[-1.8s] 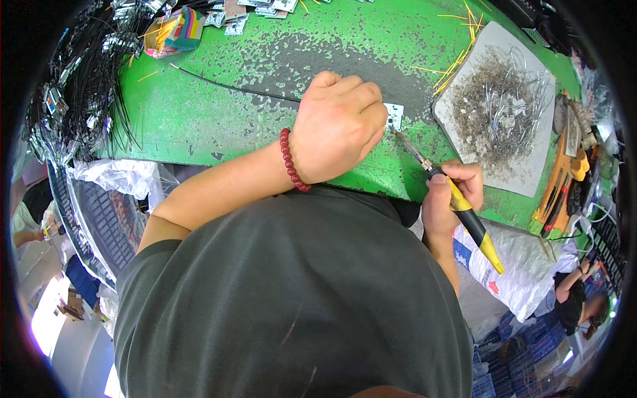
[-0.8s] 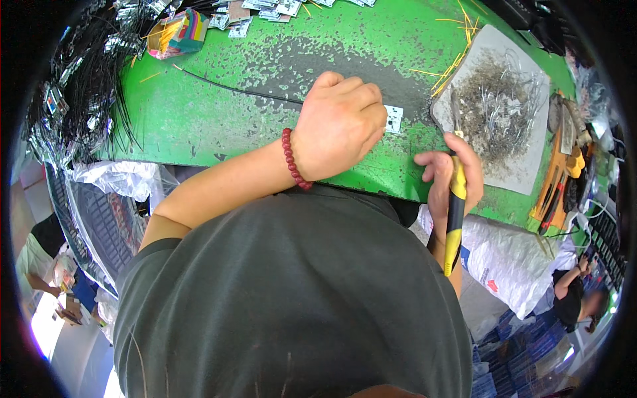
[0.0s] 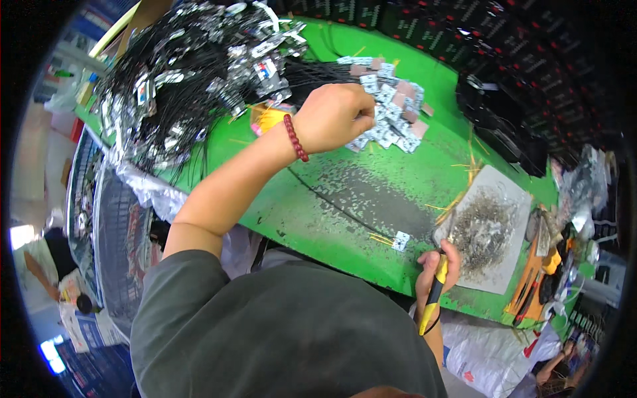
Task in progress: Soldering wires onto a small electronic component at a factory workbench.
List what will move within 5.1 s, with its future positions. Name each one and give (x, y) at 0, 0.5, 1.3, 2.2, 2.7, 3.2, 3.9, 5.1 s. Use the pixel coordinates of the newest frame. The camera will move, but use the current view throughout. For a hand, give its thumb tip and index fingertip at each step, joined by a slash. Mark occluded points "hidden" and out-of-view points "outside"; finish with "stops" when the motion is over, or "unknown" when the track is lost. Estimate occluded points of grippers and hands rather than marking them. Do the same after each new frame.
yellow and black soldering iron: (439, 277) (443, 265) (441, 262) (445, 263) (465, 272) (522, 230) (505, 226) (527, 241)
chrome component with black wires: hidden hidden hidden (231, 32) (288, 26) (511, 132) (480, 157) (506, 169)
left hand: (370, 123)/(365, 118) (279, 69)/(255, 55) (266, 34)/(269, 27) (215, 23)/(214, 17) (285, 20)/(294, 8) (498, 136)/(503, 113) (449, 159)/(460, 146) (484, 159)/(487, 147)
right hand: (432, 253)/(443, 240) (434, 247)/(442, 232) (433, 241)/(441, 228) (439, 243)/(448, 227) (459, 245)/(466, 233) (492, 196)/(530, 162) (485, 181)/(512, 167) (501, 214)/(533, 186)

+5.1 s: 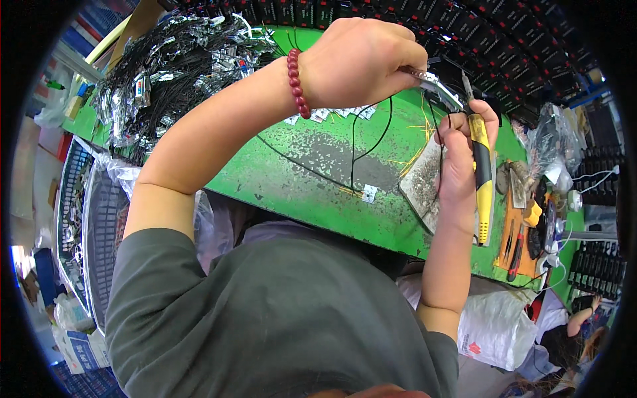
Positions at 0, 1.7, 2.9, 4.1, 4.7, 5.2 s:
yellow and black soldering iron: (480, 149) (466, 191) (482, 205) (408, 211) (404, 216) (406, 216)
chrome component with black wires: (436, 88) (446, 97) hidden (292, 122) stops
left hand: (412, 80)/(412, 72) (428, 99)/(415, 95) (421, 22)/(410, 24) (371, 199)/(375, 194) (370, 200)/(371, 194) (369, 199)/(370, 194)
right hand: (447, 129)/(469, 102) (437, 159)/(465, 151) (474, 175)/(480, 169) (389, 193)/(400, 180) (381, 202)/(397, 187) (381, 201)/(400, 186)

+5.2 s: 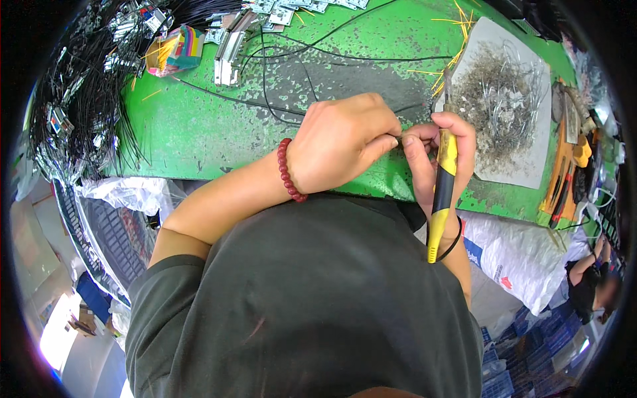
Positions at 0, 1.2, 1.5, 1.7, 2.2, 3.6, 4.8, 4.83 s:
yellow and black soldering iron: (446, 165) (519, 223) (533, 213) (532, 208) (533, 209) (478, 190) stops
left hand: (386, 137)/(386, 130) (379, 137)/(387, 133) (387, 135)/(389, 129) (387, 134)/(388, 130) (385, 133)/(386, 128) (393, 127)/(389, 124) stops
right hand: (406, 139)/(434, 115) (526, 214)/(519, 183) (530, 187)/(532, 189) (527, 181)/(530, 184) (529, 193)/(534, 191) (455, 167)/(465, 168) (458, 175)/(472, 175) (458, 175)/(472, 174)

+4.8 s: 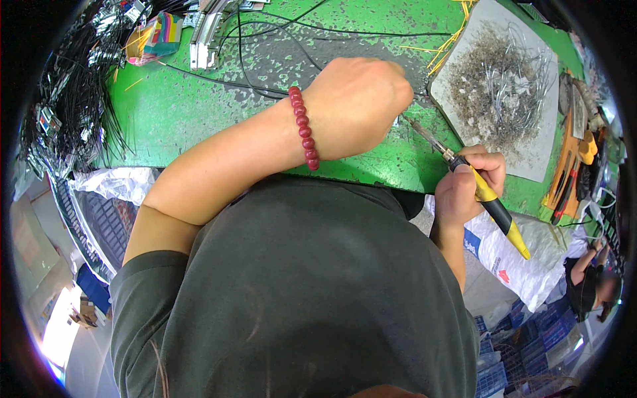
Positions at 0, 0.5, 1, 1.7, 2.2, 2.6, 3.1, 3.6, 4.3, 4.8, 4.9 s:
yellow and black soldering iron: (478, 186) (476, 183) (477, 182) (485, 193) (494, 156) (474, 166) (474, 174) (472, 175) (473, 163) (480, 192) (479, 188)
right hand: (457, 163)/(472, 163) (452, 158)/(465, 158) (453, 154)/(467, 154) (475, 172)/(482, 167) (449, 116)/(483, 91) (426, 124)/(466, 105) (429, 133)/(472, 118) (433, 134)/(470, 118) (428, 132)/(461, 102) (470, 170)/(470, 150) (463, 163)/(470, 153)

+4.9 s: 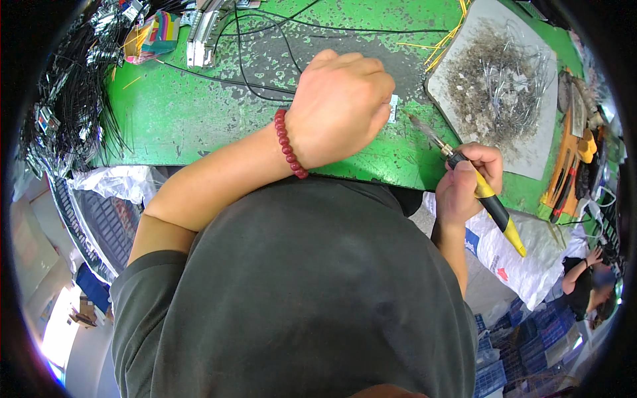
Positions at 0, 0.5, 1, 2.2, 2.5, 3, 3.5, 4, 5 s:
yellow and black soldering iron: (478, 185) (474, 180) (476, 181) (479, 183) (483, 185) (482, 185) (483, 187) (484, 191) (515, 171)
chrome component with black wires: (203, 32) (203, 32) (203, 32) (203, 32) (203, 32) (203, 32) hidden hidden (191, 17)
left hand: (382, 102)/(376, 101) (381, 100)/(376, 98) (383, 99)/(378, 100) (385, 99)/(376, 95) (386, 98)/(377, 94) (389, 53)/(385, 43) outside outside (419, 120)/(406, 114)
right hand: (462, 159)/(468, 150) (452, 153)/(462, 151) (458, 158)/(468, 154) (466, 156)/(471, 154) (472, 162)/(474, 155) (479, 169)/(484, 156) (485, 176)/(484, 142) (489, 167)/(481, 135) (462, 127)/(513, 95)

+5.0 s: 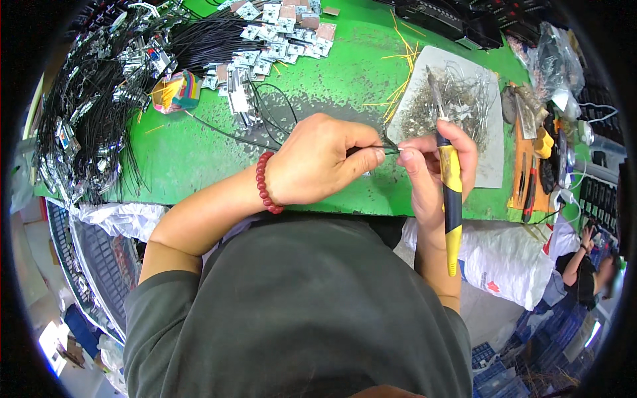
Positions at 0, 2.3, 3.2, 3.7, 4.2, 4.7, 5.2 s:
yellow and black soldering iron: (450, 174) (422, 184) (376, 194) (365, 170) (432, 196) (503, 247) (566, 212)
left hand: (376, 157)/(368, 155) (365, 164)/(368, 157) (355, 167)/(350, 164) (332, 156)/(327, 157) (348, 145)/(343, 142) (354, 147)/(351, 145) (352, 149)/(352, 148)
right hand: (405, 155)/(438, 123) (385, 168)/(403, 141) (379, 167)/(372, 145) (356, 152)/(364, 131) (421, 168)/(431, 146) (505, 225)/(508, 224) (567, 187)/(564, 193)

